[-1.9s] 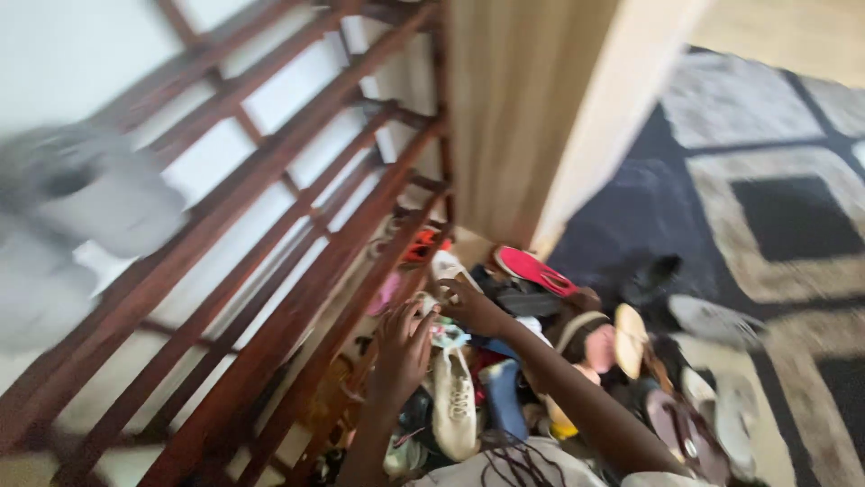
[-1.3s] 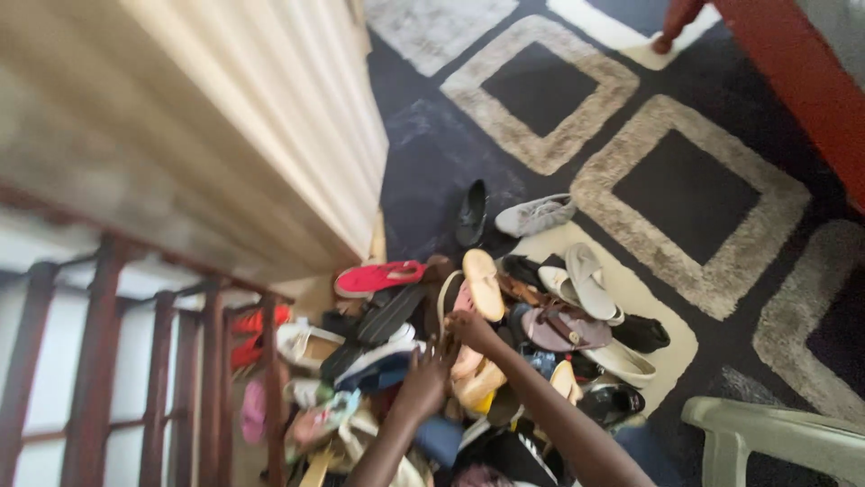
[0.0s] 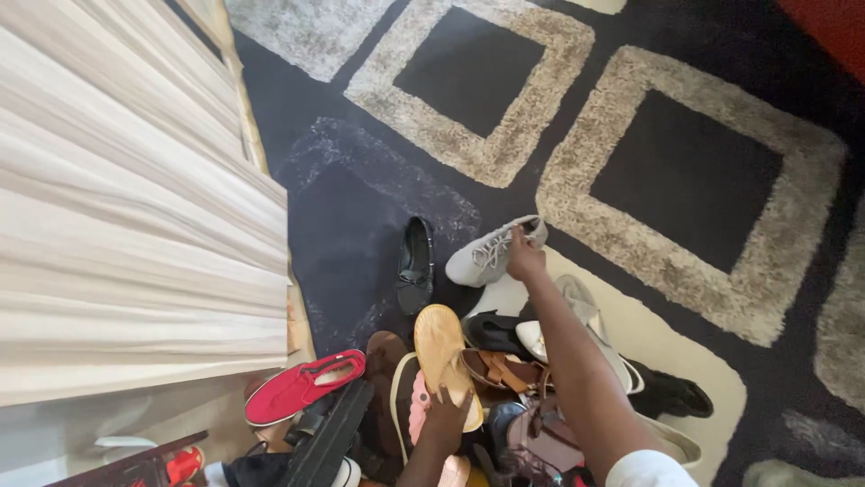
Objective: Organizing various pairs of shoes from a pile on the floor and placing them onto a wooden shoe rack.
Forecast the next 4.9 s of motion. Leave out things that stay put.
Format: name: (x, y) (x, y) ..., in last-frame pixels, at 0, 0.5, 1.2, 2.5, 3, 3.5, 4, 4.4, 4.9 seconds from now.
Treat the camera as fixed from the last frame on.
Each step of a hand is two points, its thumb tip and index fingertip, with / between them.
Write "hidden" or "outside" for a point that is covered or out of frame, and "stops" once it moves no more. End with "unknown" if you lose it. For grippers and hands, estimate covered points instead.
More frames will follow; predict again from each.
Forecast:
grey lace-up sneaker: (493, 253) (505, 289) outside outside hidden hidden hidden hidden hidden
left hand: (453, 429)/(468, 386) (465, 419)/(479, 380) (386, 485)/(406, 453) outside outside outside outside outside outside
right hand: (515, 258)/(515, 224) (513, 309)/(516, 302) outside outside outside outside outside outside outside

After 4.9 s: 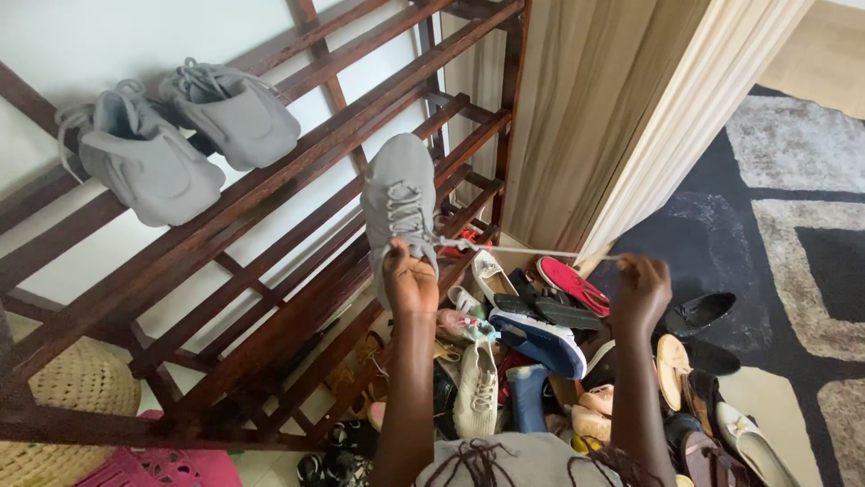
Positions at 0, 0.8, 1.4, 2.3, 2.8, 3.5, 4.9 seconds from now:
grey lace-up sneaker: (400, 214) (445, 213) (438, 225) (406, 234) (438, 229) (418, 258) (301, 238)
left hand: (399, 245)/(398, 242) (449, 244)/(444, 236) (444, 248)/(440, 255) (407, 247)/(407, 243) (411, 258)/(426, 248) (418, 262)/(420, 268) (248, 267)/(281, 212)
right hand: (624, 261)/(623, 261) (492, 262)/(492, 255) (501, 263)/(497, 253) (659, 237)/(596, 210) (451, 267)/(451, 245) (442, 273)/(434, 265) (355, 279)/(347, 250)

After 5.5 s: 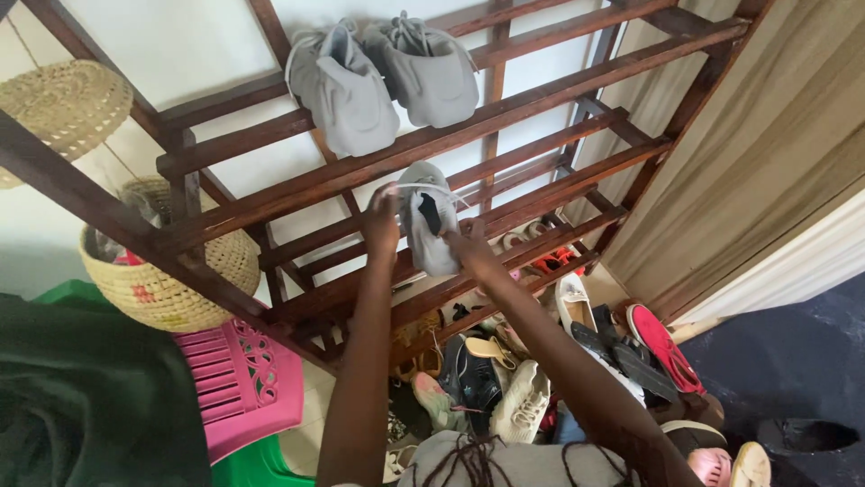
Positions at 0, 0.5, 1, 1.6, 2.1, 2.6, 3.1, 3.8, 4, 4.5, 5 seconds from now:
grey lace-up sneaker: (430, 216) (434, 241) (430, 243) (427, 240) (426, 242) (425, 238) (431, 251) (431, 248) (432, 248) (435, 247) (440, 250)
left hand: (387, 186)/(393, 185) (384, 189)/(386, 194) (355, 175)/(360, 171) (407, 226)/(403, 252) (404, 214)/(383, 224) (391, 217)/(381, 221) (427, 195)/(426, 194) (425, 190)/(423, 189) (427, 191)/(424, 190) (429, 198)/(420, 196) (440, 202)/(434, 195)
right hand: (446, 233)/(463, 226) (461, 230)/(467, 216) (422, 251)/(453, 211) (428, 222)/(442, 235) (453, 200)/(448, 201) (437, 205)/(439, 205) (445, 197)/(440, 180) (445, 186)/(442, 194) (450, 186)/(447, 190) (457, 206)/(456, 217) (444, 198)/(436, 195)

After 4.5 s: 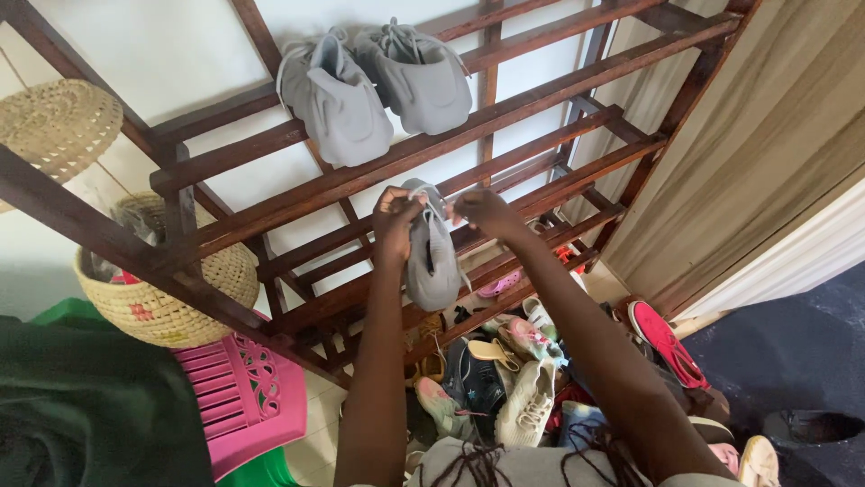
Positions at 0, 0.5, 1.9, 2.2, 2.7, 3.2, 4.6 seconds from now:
left hand: (423, 199)/(414, 197) (434, 202)/(428, 196) (424, 201)/(420, 200) (415, 207)/(415, 205) (387, 214)/(378, 208) (428, 198)/(415, 198) (423, 200)/(422, 192)
right hand: (452, 205)/(451, 217) (439, 199)/(430, 196) (448, 207)/(441, 194) (451, 203)/(439, 193) (469, 207)/(466, 201) (428, 186)/(417, 181) (428, 197)/(426, 196)

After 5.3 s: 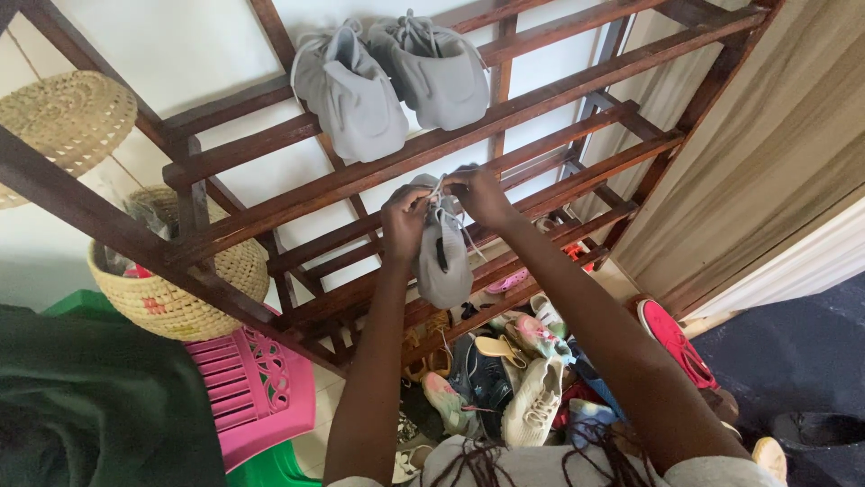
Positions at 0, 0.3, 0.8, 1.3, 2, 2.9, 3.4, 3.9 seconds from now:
left hand: (429, 198)/(432, 189) (417, 197)/(418, 193) (408, 210)/(407, 210) (417, 205)/(402, 204) (428, 202)/(427, 198) (417, 202)/(414, 199) (417, 208)/(412, 203) (416, 213)/(411, 206)
right hand: (444, 190)/(441, 186) (451, 184)/(445, 181) (458, 196)/(455, 193) (436, 225)/(435, 217) (425, 183)/(436, 184) (432, 204)/(431, 185) (414, 211)/(422, 187) (422, 212)/(423, 187)

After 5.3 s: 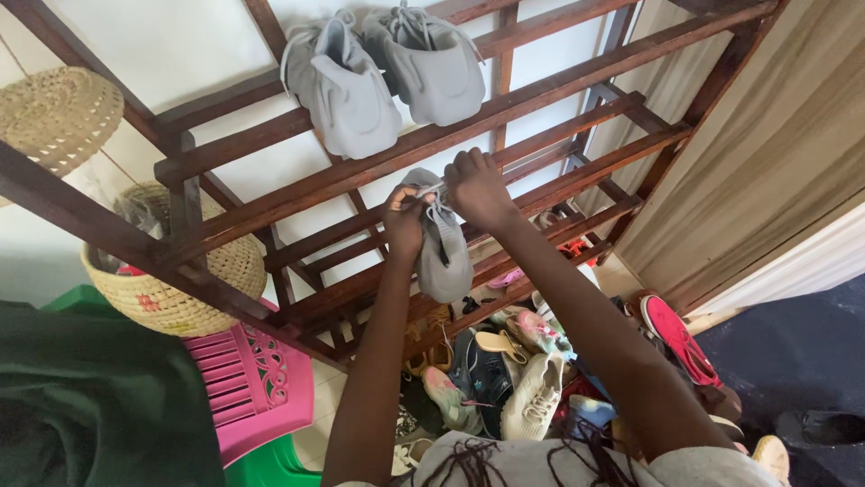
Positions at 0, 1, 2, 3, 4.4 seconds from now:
grey lace-up sneaker: (439, 239) (441, 238) (442, 240) (432, 236) (597, 62)
left hand: (429, 193)/(426, 195) (430, 192)/(425, 194) (430, 194)/(427, 194) (366, 214)/(380, 212) (449, 219)/(441, 238)
right hand: (453, 186)/(454, 176) (438, 210)/(442, 207) (452, 201)/(445, 195) (426, 299)/(475, 235) (647, 140)/(679, 92)

